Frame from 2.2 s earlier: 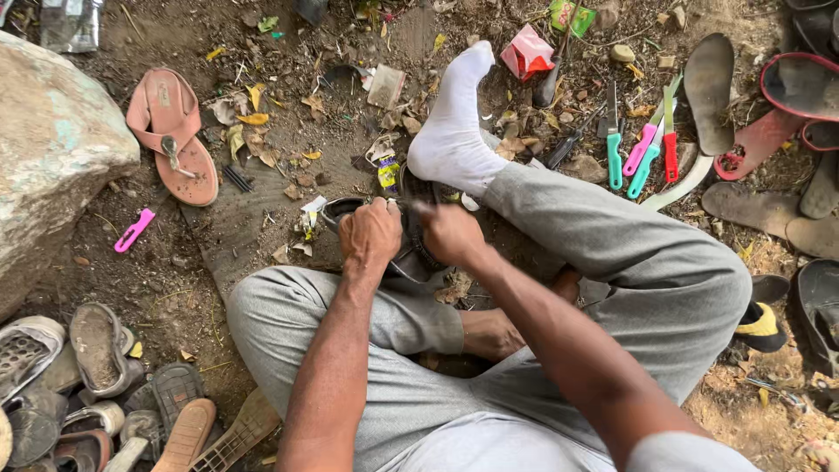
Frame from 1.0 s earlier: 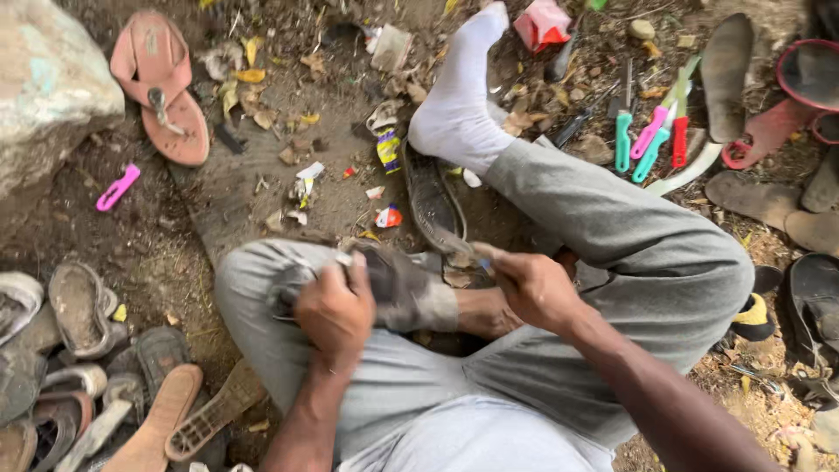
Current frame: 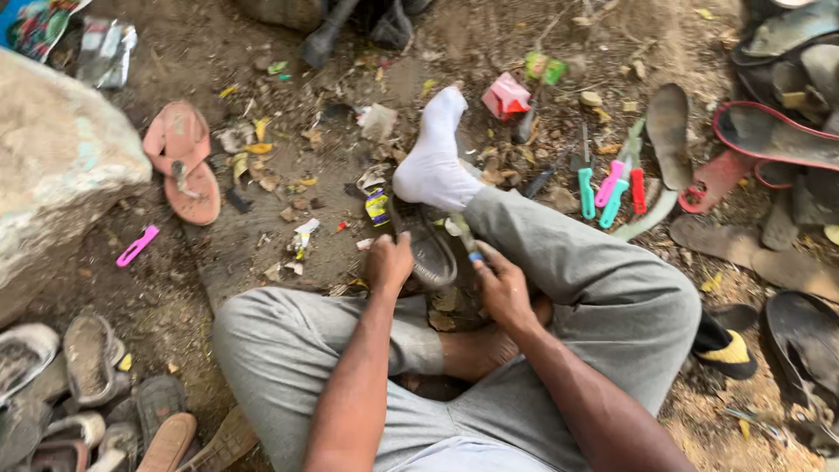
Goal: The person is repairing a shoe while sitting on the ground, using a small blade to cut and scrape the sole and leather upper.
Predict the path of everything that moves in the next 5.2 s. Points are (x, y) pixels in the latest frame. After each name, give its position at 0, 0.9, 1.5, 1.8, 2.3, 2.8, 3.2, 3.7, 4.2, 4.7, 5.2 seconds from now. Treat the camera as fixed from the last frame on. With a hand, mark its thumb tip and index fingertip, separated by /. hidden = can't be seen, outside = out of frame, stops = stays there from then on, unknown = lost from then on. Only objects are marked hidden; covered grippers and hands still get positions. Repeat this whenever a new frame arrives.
blue-handled knife: (469, 245) (405, 135) (441, 145) (464, 151) outside (421, 73) (418, 229) (446, 235) (422, 231) (396, 216) (410, 243)
dark shoe sole with grid heel: (425, 246) hidden hidden (175, 323) stops
small black lace-up shoe: (328, 33) (328, 33) (328, 33) (328, 33) (328, 33) (374, 76) (383, 179) (396, 200) (385, 199) (390, 199) (397, 206)
flat dark insole: hidden hidden (345, 75) (447, 221) hidden hidden hidden hidden hidden hidden hidden
left hand: (403, 233)/(391, 246) (345, 163)/(344, 169) (321, 164)/(319, 162) (309, 166)/(313, 168) (349, 160)/(347, 163) (372, 162)/(357, 149) (386, 227)/(372, 191) (404, 231)/(405, 229) (394, 219)/(389, 222) (388, 218)/(381, 226) (401, 224)/(394, 224)
right hand: (472, 262)/(471, 241) (412, 147)/(412, 124) (377, 83)/(375, 79) (435, 163)/(438, 155) (435, 3)/(448, 1) (416, 110)/(421, 106) (409, 234)/(409, 242) (455, 269)/(447, 279) (433, 250)/(434, 237) (410, 243)/(412, 228) (413, 241)/(414, 245)

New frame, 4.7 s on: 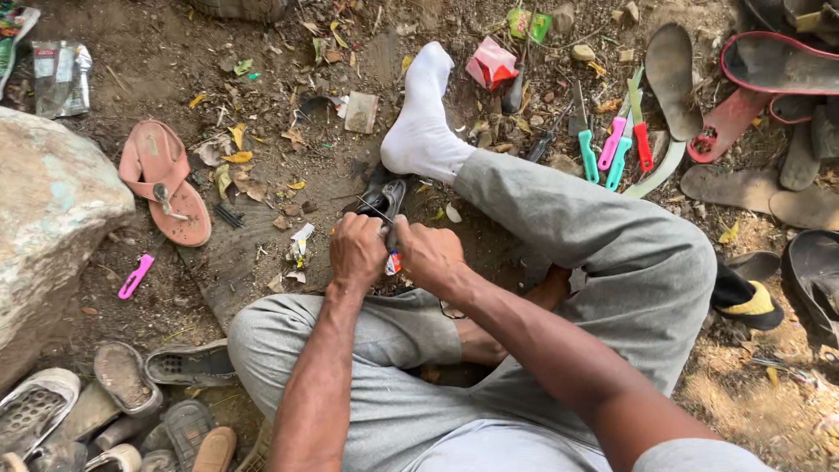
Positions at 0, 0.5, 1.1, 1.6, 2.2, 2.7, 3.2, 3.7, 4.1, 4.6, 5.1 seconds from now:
blue-handled knife: (391, 222) (410, 246) (434, 271) (439, 290) (448, 275) (455, 262) (420, 219) (413, 242) (419, 233) (426, 223) (424, 266)
small black lace-up shoe: (381, 205) (391, 211) (406, 216) (412, 217) (432, 235) (447, 235) (383, 219) (376, 216) (410, 198) (406, 230) (393, 226)
left hand: (383, 225)/(377, 233) (398, 229)/(390, 229) (420, 233)/(412, 236) (423, 225)/(423, 226) (416, 212)/(421, 216) (427, 253)/(431, 248) (406, 211)/(397, 209) (402, 204)/(394, 203) (408, 194)/(400, 201) (414, 216)/(404, 213) (397, 209)/(398, 215)
right hand: (410, 248)/(409, 232) (412, 244)/(415, 247) (434, 276)/(437, 278) (439, 298)/(444, 293) (426, 286)/(433, 283) (456, 272)/(459, 263) (422, 228)/(424, 230) (412, 247)/(416, 248) (424, 234)/(425, 235) (429, 229)/(431, 227) (422, 273)/(420, 281)

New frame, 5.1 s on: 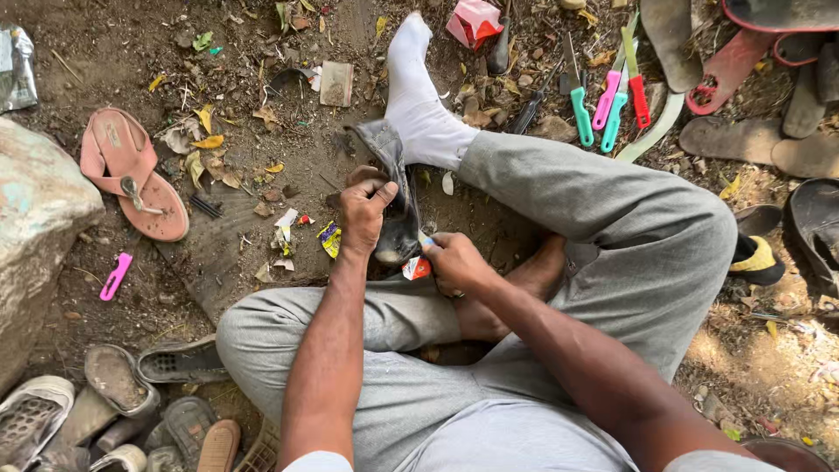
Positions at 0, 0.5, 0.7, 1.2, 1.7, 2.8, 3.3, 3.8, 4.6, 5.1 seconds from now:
blue-handled knife: (426, 243) (429, 257) (424, 293) (435, 280) (426, 249) (388, 217) (441, 262) (444, 217) (462, 206) (402, 10)
small black lace-up shoe: (392, 203) (399, 205) (404, 206) (406, 199) (376, 228) (354, 233) (315, 293) hidden hidden hidden
dusty dark shoe sole: hidden hidden hidden hidden hidden hidden (399, 216) (399, 216) (252, 265) hidden
left hand: (395, 186)/(397, 192) (391, 182)/(395, 184) (384, 184)/(391, 186) (373, 201)/(341, 189) (344, 233)/(291, 221) (369, 204)/(361, 217) (325, 262)/(329, 277) (401, 161)/(376, 159) (272, 302)/(294, 293) (316, 126)/(311, 129)
right hand: (424, 250)/(423, 258) (426, 263)/(429, 275) (428, 311)/(428, 310) (435, 298)/(442, 288) (430, 269)/(427, 251) (403, 246)/(399, 234) (457, 296)/(432, 270) (468, 249)/(459, 218) (471, 234)/(467, 208) (383, 54)/(392, 79)

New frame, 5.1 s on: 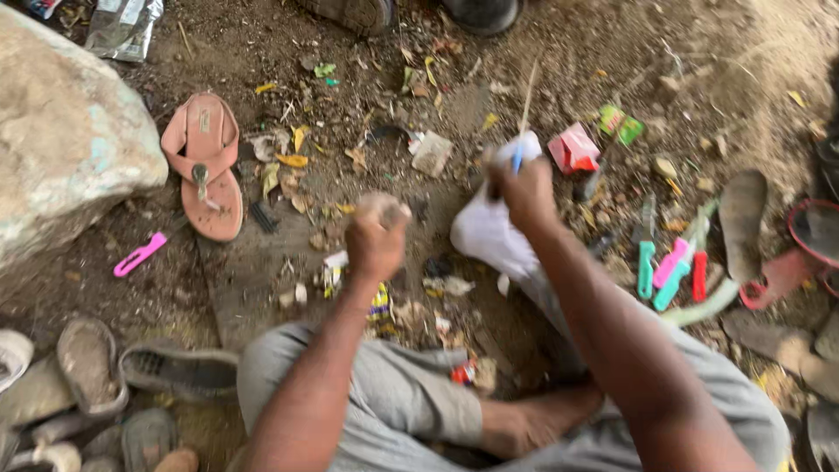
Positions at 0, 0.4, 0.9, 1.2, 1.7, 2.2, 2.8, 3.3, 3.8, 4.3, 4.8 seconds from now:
blue-handled knife: (522, 131) (500, 2) (495, 76) outside (358, 177) (517, 336) (487, 344) (472, 350) (474, 327) (431, 289) (441, 298)
large dusty black leather shoe: (482, 13) (457, 20) (404, 92) (407, 104) stops
black slip-on shoe: hidden hidden hidden (337, 25) (347, 174) (314, 203) (322, 205) (420, 260) (425, 270) stops
left hand: (404, 204)/(396, 204) (416, 213)/(406, 212) (427, 194)/(421, 201) (432, 225)/(423, 218) (299, 193)/(289, 188) (354, 240)/(307, 228) (349, 236)/(333, 213) (421, 289)/(427, 279) (416, 307)/(422, 284) (427, 305)/(422, 300) (431, 304)/(423, 297)
right hand: (488, 159)/(487, 183) (472, 12)/(484, 10) (465, 112)/(480, 114) (344, 4)/(357, 1) (357, 212)/(368, 203) (513, 355)/(506, 370) (485, 361)/(488, 374) (474, 369)/(474, 383) (485, 348)/(487, 351) (446, 312)/(451, 306) (451, 316)/(455, 313)

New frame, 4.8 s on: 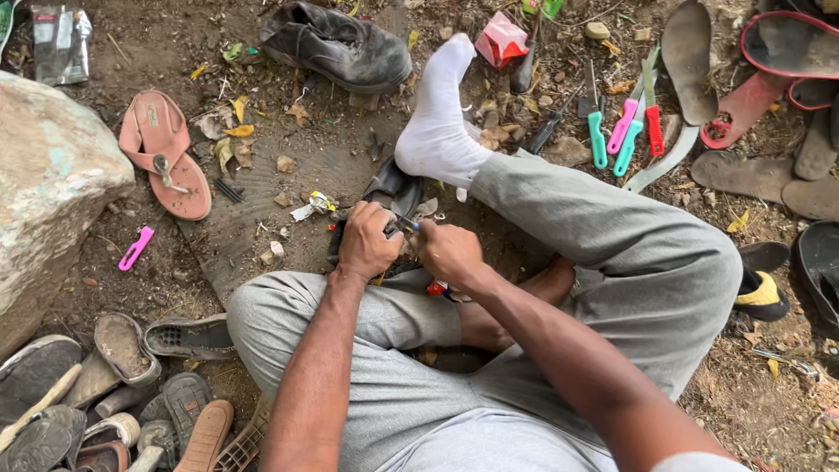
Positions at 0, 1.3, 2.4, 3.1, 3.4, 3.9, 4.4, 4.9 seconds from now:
blue-handled knife: (409, 224) (409, 289) (467, 259) (450, 250) (443, 263) (445, 254) (459, 232) (450, 229)
black slip-on shoe: (384, 203) (393, 220) (428, 188) (423, 184) (430, 190) (432, 193) (390, 221) (388, 206)
left hand: (399, 230)/(389, 225) (406, 228)/(397, 220) (448, 202)/(436, 215) (423, 188)/(430, 191) (422, 184)/(430, 184) (441, 241)/(445, 216) (459, 222)/(451, 226) (436, 185)/(425, 195)
right hand: (420, 237)/(426, 236) (413, 292)/(412, 298) (467, 265)/(471, 267) (449, 259)/(455, 264) (440, 277)/(445, 282) (441, 261)/(439, 277) (455, 238)/(460, 248) (448, 237)/(450, 247)

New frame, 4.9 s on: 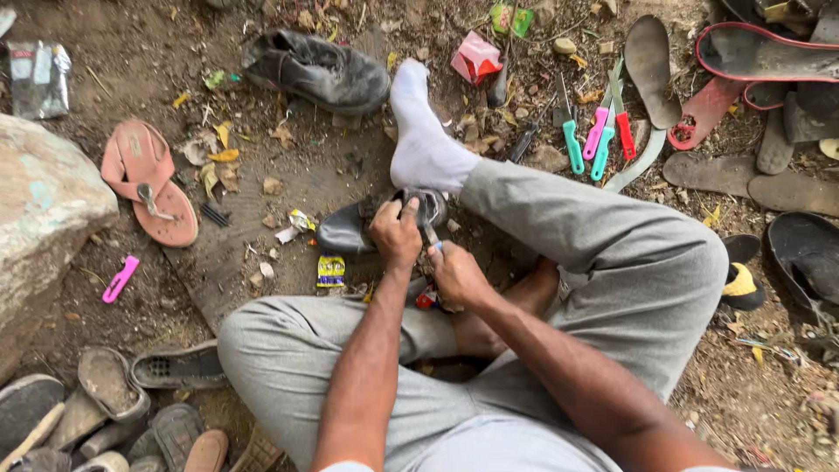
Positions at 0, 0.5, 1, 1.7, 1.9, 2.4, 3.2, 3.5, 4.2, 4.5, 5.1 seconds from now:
blue-handled knife: (434, 240) (417, 240) (400, 240) (407, 227) (398, 216) (402, 226) (392, 312) (409, 302) (443, 309) (434, 288) (416, 233)
black slip-on shoe: (371, 223) (356, 245) (350, 238) (370, 213) (369, 209) (371, 209) (374, 211) (388, 217) (400, 223) (406, 220) (368, 251)
left hand: (416, 199)/(406, 209) (390, 195)/(384, 208) (363, 191)/(371, 203) (396, 235)/(385, 236) (394, 220)/(382, 226) (392, 217)/(383, 224) (375, 206)/(368, 223) (402, 274)/(376, 252) (431, 214)/(424, 224) (418, 215)/(422, 228) (376, 255)/(306, 245)
right hand: (433, 249)/(436, 257) (412, 227)/(419, 236) (402, 241)/(412, 254) (416, 236)/(420, 253) (397, 220)/(406, 231) (401, 236)/(411, 249) (395, 327)/(403, 343) (409, 310)/(414, 318) (450, 321)/(454, 319) (432, 294)/(440, 298) (428, 255)/(418, 236)

